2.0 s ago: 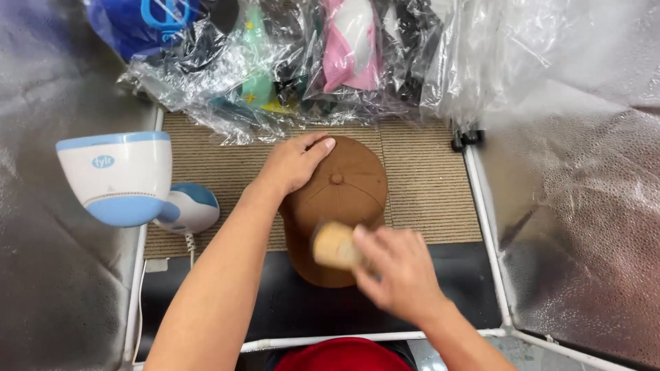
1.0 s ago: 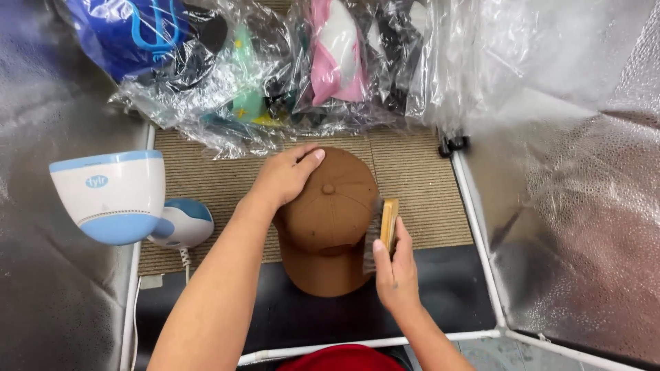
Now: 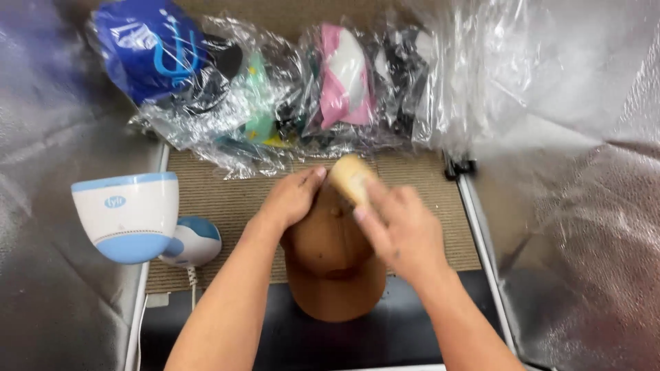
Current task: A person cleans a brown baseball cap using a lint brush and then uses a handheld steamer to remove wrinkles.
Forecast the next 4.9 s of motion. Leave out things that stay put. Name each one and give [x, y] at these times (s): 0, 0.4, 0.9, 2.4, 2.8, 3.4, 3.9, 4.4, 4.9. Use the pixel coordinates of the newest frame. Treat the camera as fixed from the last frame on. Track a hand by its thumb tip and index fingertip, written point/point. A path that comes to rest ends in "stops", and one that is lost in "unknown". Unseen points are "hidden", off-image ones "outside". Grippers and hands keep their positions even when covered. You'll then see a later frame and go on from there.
wooden lint brush: [358, 185] [393, 188] [391, 230] [309, 167] [263, 239] [338, 276] [305, 261] [333, 305] [304, 286]
left hand: [322, 166]/[323, 168] [320, 163]/[319, 168] [321, 162]/[323, 166] [316, 191]/[295, 163] [272, 258]/[246, 235] [338, 302]/[317, 266] [297, 265]/[293, 252] [316, 312]/[315, 284] [295, 300]/[291, 272]
right hand: [362, 214]/[367, 185] [398, 189]/[401, 186] [383, 202]/[381, 202] [355, 236]/[361, 232] [323, 181]/[318, 171] stops

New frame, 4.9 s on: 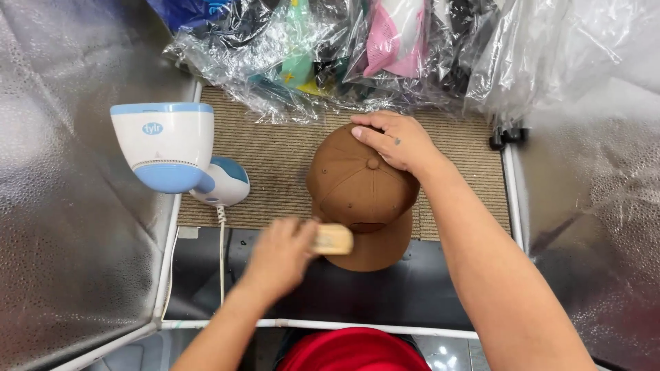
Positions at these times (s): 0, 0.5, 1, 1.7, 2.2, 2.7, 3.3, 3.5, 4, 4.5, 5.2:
wooden lint brush: [326, 239] [394, 257] [369, 276] [335, 252] [256, 216] [422, 228] [372, 251] [329, 218] [358, 237] [302, 194] [302, 195]
left hand: [315, 251]/[314, 224] [385, 276]/[381, 241] [354, 279]/[366, 263] [323, 270]/[314, 238] [258, 237]/[237, 209] [419, 250]/[418, 224] [362, 253]/[369, 244] [320, 229]/[312, 205] [354, 256]/[341, 219] [314, 196]/[297, 193] [314, 207]/[290, 193]
right hand: [356, 130]/[351, 120] [355, 129]/[350, 120] [353, 132]/[350, 122] [356, 129]/[352, 121] [356, 127]/[352, 118] [356, 129]/[352, 119] [354, 128]/[351, 116] [355, 127]/[353, 116] [352, 128]/[350, 118] [375, 137]/[385, 122] [384, 136]/[388, 124]

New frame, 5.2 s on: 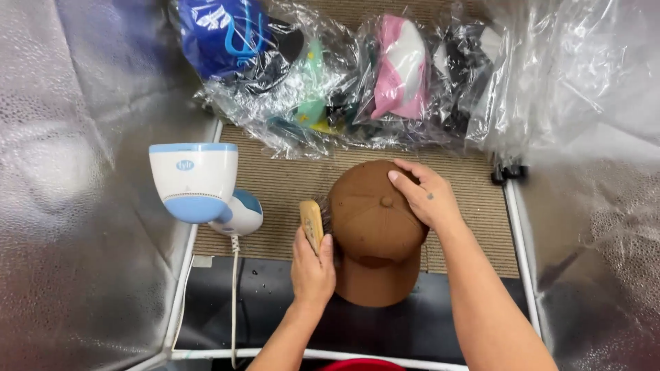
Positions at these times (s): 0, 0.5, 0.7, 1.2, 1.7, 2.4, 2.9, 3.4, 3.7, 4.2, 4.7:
wooden lint brush: [315, 227] [386, 244] [323, 221] [317, 219] [382, 202] [362, 142] [415, 171] [414, 182] [386, 176] [314, 196] [313, 224]
left hand: [326, 239]/[302, 224] [393, 271]/[369, 231] [330, 223]/[306, 203] [320, 217]/[309, 217] [377, 225]/[375, 196] [362, 158]/[355, 137] [415, 168]/[409, 186] [409, 198]/[412, 175] [384, 197]/[382, 177] [309, 212]/[298, 194] [313, 230]/[305, 225]
right hand: [393, 174]/[396, 162] [393, 177]/[393, 162] [393, 177]/[395, 162] [396, 177]/[398, 162] [367, 254]/[379, 226] [368, 246]/[380, 222] [369, 246]/[382, 224] [365, 248]/[380, 222] [367, 248]/[381, 225] stops

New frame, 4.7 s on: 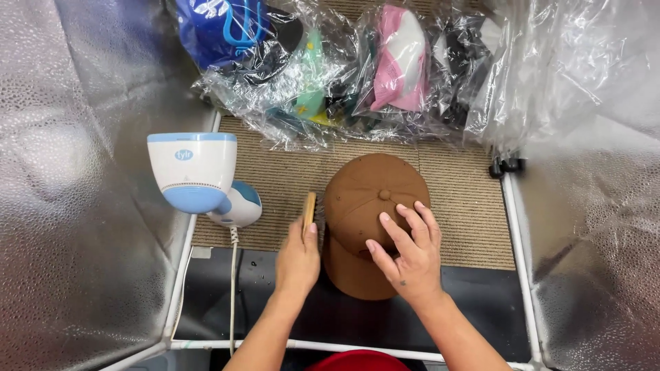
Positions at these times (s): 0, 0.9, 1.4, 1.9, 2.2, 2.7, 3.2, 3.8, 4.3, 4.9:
wooden lint brush: [310, 216] [368, 242] [368, 161] [389, 145] [369, 172] [412, 155] [443, 214] [435, 242] [473, 249] [478, 244]
brown baseball cap: [373, 225] [376, 216] [374, 223] [375, 222] [373, 221] [374, 223] [370, 221] [371, 223] [372, 222] [386, 208]
left hand: [311, 222]/[303, 217] [371, 261]/[352, 212] [385, 251]/[372, 229] [384, 252]/[371, 229] [386, 250]/[373, 226] [384, 257]/[369, 230] [369, 159]/[371, 147] [364, 159]/[367, 149] [365, 154]/[360, 159] [351, 212]/[335, 206]
right hand: [369, 240]/[382, 216] [378, 265]/[372, 235] [378, 179]/[373, 157] [397, 148]/[395, 141] [379, 193]/[374, 172] [416, 159]/[417, 150] [445, 218]/[453, 203] [427, 263]/[443, 241] [480, 250]/[486, 251] [416, 185]/[422, 167]

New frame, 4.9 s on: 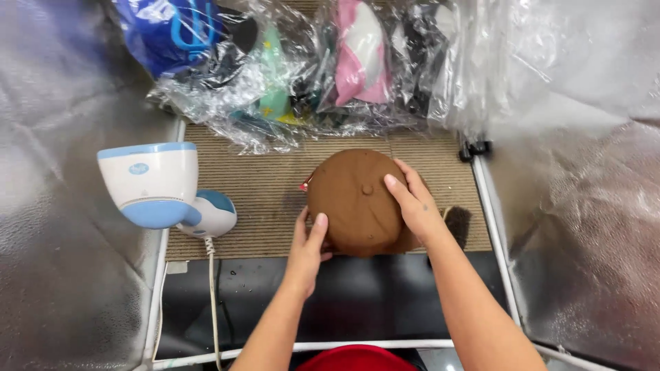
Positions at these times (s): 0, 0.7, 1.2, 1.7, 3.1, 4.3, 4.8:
white and blue handheld steamer: [167, 195] [167, 195] [167, 195] [227, 184] [290, 134] [244, 159] [244, 177]
left hand: [325, 210]/[310, 206] [306, 223]/[306, 220] [206, 218]/[146, 225] [244, 202]/[215, 169] [310, 138]/[300, 129] [278, 161]/[271, 153] [279, 174]/[269, 167]
right hand: [387, 178]/[393, 160] [369, 173]/[362, 161] [336, 207]/[361, 158] [342, 204]/[384, 151] [345, 206]/[378, 164] [343, 205]/[372, 158] [368, 177]/[370, 158]

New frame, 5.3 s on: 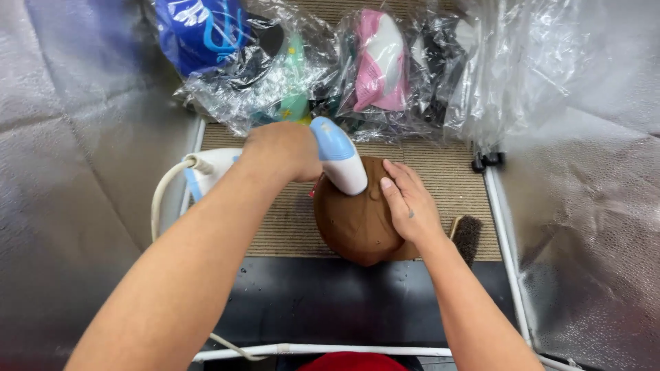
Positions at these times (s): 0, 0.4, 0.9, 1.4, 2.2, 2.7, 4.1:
white and blue handheld steamer: [280, 165] [291, 150] [317, 138] [320, 134] [284, 149] [257, 243] [278, 167]
left hand: [311, 163]/[294, 156] [319, 158]/[308, 146] [339, 144]/[334, 134] [345, 144]/[340, 129] [321, 154]/[304, 147] [280, 240]/[276, 240] [290, 177]/[286, 172]
right hand: [387, 181]/[385, 163] [361, 204]/[386, 160] [353, 207]/[388, 160] [356, 206]/[392, 164] [365, 206]/[396, 165] [370, 204]/[392, 163] [370, 220]/[383, 169]

